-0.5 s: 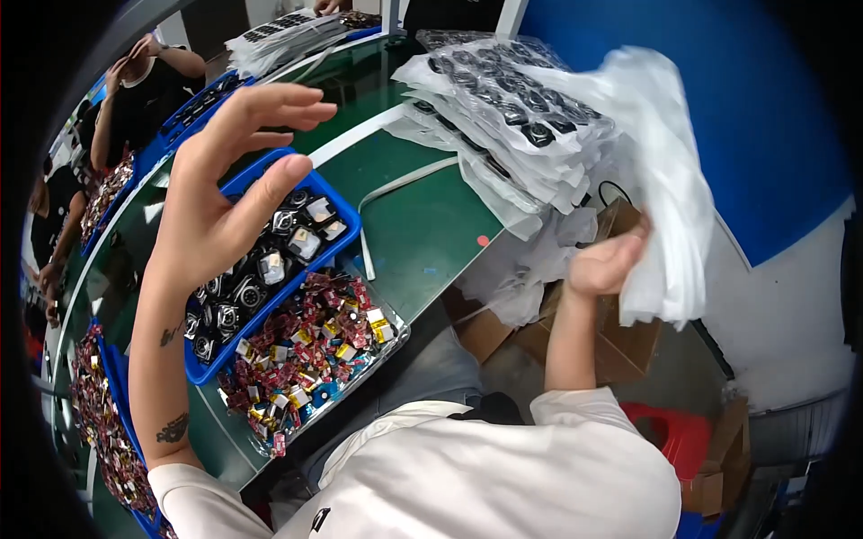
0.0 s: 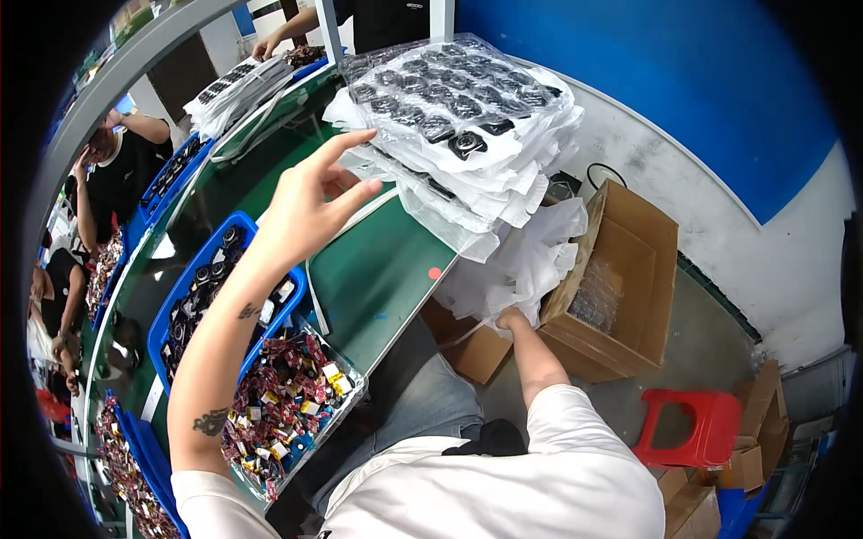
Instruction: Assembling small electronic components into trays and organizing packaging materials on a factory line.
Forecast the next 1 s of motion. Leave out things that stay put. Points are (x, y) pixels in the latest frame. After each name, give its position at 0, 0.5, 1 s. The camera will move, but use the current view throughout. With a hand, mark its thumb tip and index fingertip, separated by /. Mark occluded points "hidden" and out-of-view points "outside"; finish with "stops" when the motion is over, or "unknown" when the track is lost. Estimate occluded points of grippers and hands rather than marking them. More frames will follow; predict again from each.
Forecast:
white foam wrapping sheet: (512, 269) (513, 267) (511, 248)
clear bubble wrap sheet: (445, 88) (521, 78) (621, 244)
left hand: (370, 189)/(370, 139) (445, 115)/(462, 90) (581, 274)/(614, 248)
right hand: (499, 313)/(506, 305) (519, 317)/(522, 322) (539, 342)/(539, 341)

